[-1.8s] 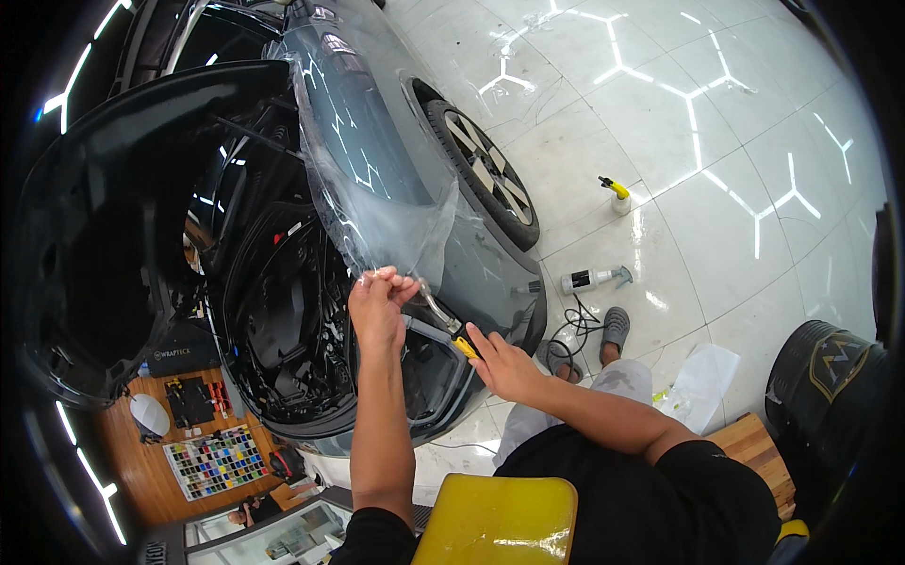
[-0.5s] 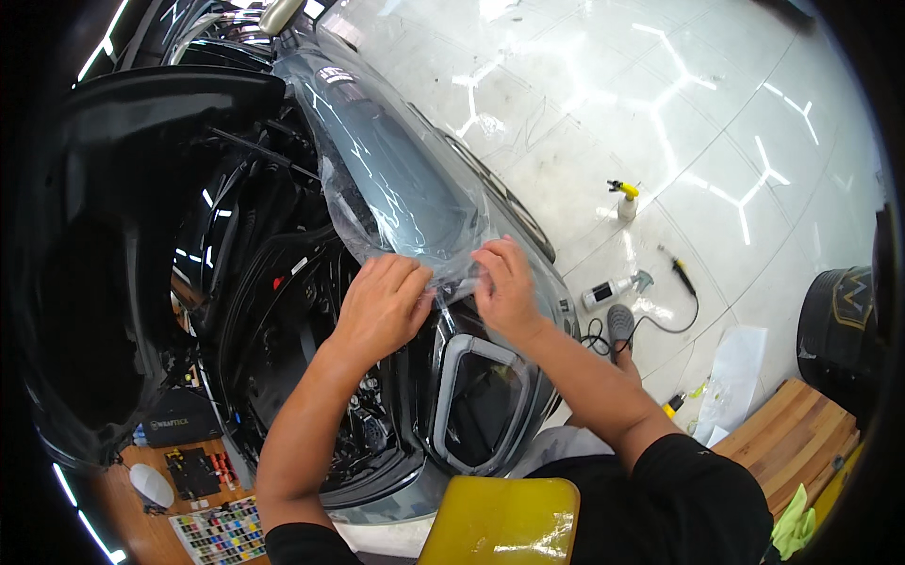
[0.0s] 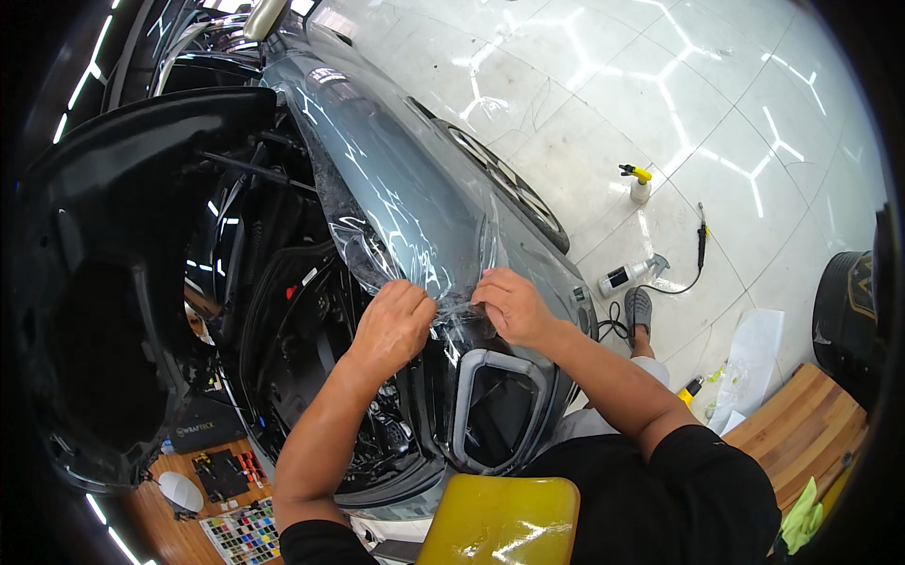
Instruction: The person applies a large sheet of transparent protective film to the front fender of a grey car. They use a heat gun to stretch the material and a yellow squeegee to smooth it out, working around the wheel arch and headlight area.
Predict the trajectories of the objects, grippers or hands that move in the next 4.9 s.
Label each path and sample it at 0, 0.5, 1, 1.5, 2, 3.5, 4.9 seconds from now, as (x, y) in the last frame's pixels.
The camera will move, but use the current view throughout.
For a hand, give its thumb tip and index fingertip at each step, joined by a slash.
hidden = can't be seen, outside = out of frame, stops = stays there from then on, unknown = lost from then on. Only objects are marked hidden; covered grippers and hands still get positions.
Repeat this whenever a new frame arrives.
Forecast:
yellow squeegee: (502, 523) (502, 523) (502, 523) (502, 523) (502, 523) (366, 142) (467, 243)
left hand: (423, 318)/(424, 315) (424, 322)/(432, 308) (426, 327)/(430, 316) (425, 332)/(438, 301) (435, 331)/(464, 300) (457, 334)/(480, 300) (432, 329)/(423, 324)
right hand: (491, 302)/(481, 299) (503, 294)/(491, 291) (487, 310)/(483, 307) (494, 315)/(483, 305) (500, 323)/(480, 309) (380, 147)/(357, 148) (441, 249)/(449, 231)

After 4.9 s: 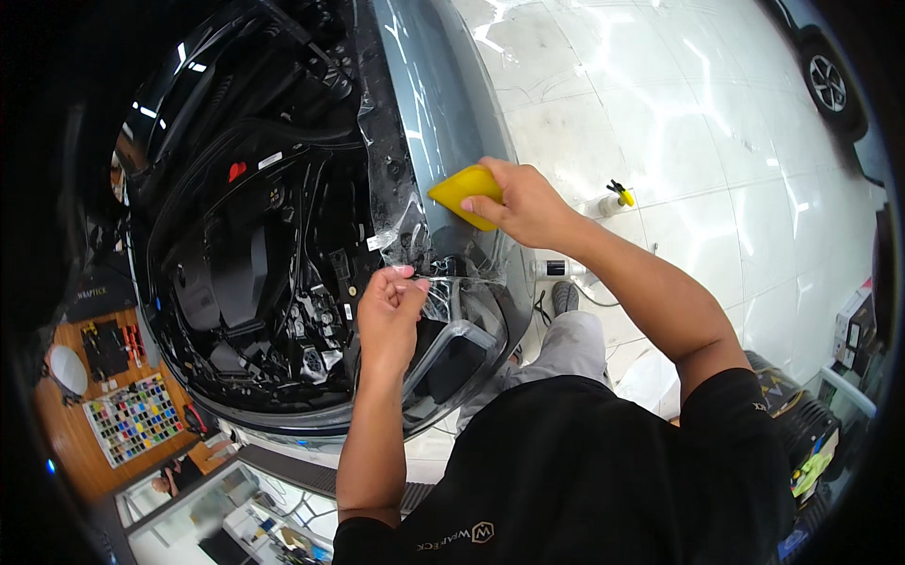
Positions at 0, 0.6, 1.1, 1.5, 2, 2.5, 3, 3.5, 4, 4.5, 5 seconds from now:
transparent protective film sheet: (438, 141) (437, 141) (443, 117) (426, 131) (402, 197) (401, 188) (415, 143) (401, 122) (403, 126) (408, 153) (398, 187)
yellow squeegee: (468, 195) (450, 237) (495, 222) (562, 114) (496, 195) (471, 152) (462, 116) (479, 195) (422, 120) (476, 51) (477, 31)
left hand: (419, 282)/(406, 271) (448, 297)/(428, 285) (512, 308)/(491, 296) (520, 237)/(511, 233) (513, 241)/(510, 243) (519, 229)/(513, 231) (515, 236)/(511, 233) (513, 240)/(505, 238) (496, 280)/(488, 279) (515, 250)/(509, 246) (558, 325)/(551, 324)
right hand: (470, 205)/(482, 189) (460, 249)/(456, 226) (500, 231)/(503, 209) (563, 132)/(558, 114) (524, 162)/(499, 158) (495, 165)/(481, 146) (484, 161)/(468, 144) (496, 209)/(481, 201) (455, 170)/(433, 161) (494, 79)/(481, 70) (492, 47)/(477, 37)

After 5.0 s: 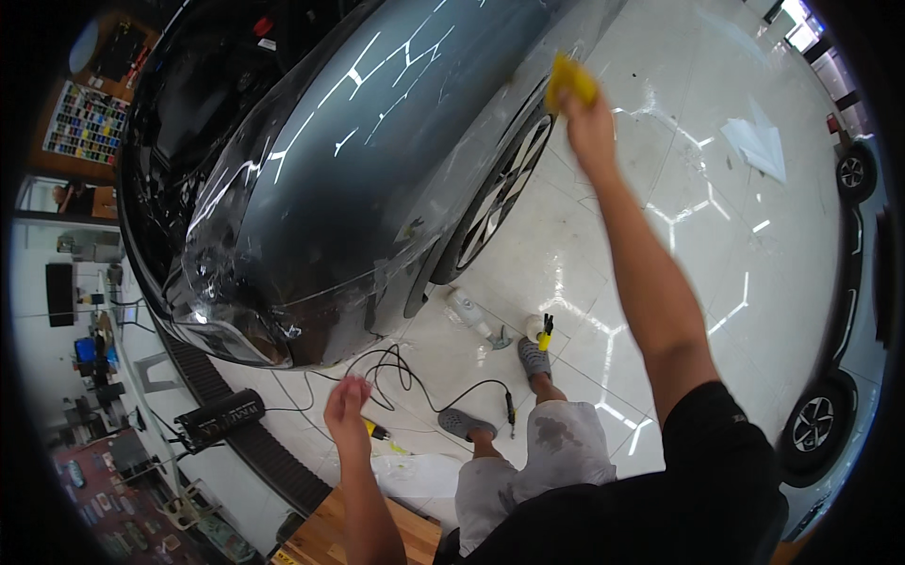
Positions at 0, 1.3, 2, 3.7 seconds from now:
yellow squeegee: (570, 85) (467, 81) (306, 246) (425, 191)
left hand: (354, 387)/(354, 378) (417, 498)/(417, 493) (395, 473)/(397, 465) (215, 330)/(211, 310)
right hand: (557, 110)/(556, 88) (496, 104)/(495, 90) (339, 256)/(327, 232) (441, 200)/(456, 162)

